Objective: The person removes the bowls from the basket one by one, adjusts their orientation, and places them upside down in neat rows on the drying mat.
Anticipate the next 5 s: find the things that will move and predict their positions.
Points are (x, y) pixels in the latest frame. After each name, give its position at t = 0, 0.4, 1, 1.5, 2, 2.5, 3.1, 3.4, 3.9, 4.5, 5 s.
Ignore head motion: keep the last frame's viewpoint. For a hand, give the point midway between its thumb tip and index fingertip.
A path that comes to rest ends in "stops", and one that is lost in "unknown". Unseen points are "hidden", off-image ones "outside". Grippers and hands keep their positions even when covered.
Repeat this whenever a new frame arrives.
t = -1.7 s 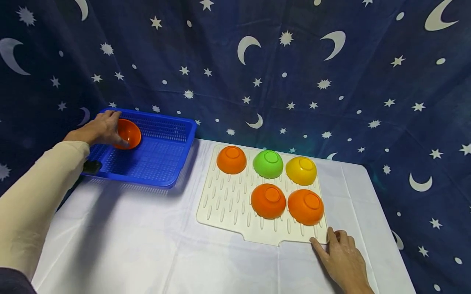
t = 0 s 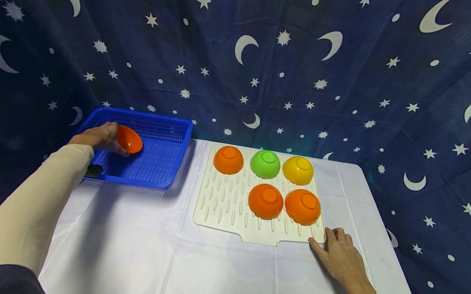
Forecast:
small orange plastic bowl: hidden (130, 140) (133, 139) (139, 144) (151, 150) (164, 158) (179, 170) (198, 182) (218, 198) (223, 190) (228, 178)
right hand: (322, 238) (321, 238) (322, 239) (321, 239) (321, 239) (321, 239) (309, 226) (256, 224) (235, 204) (242, 193) (241, 189)

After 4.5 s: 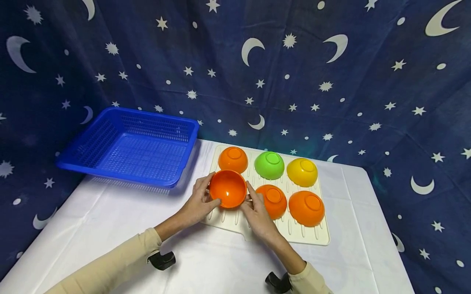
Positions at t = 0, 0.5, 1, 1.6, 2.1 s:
small orange plastic bowl: (227, 189) (233, 178) (232, 183) (228, 192) (228, 192)
left hand: (219, 187) (219, 185) (216, 195) (214, 204) (214, 205)
right hand: (246, 193) (245, 189) (242, 200) (236, 213) (235, 214)

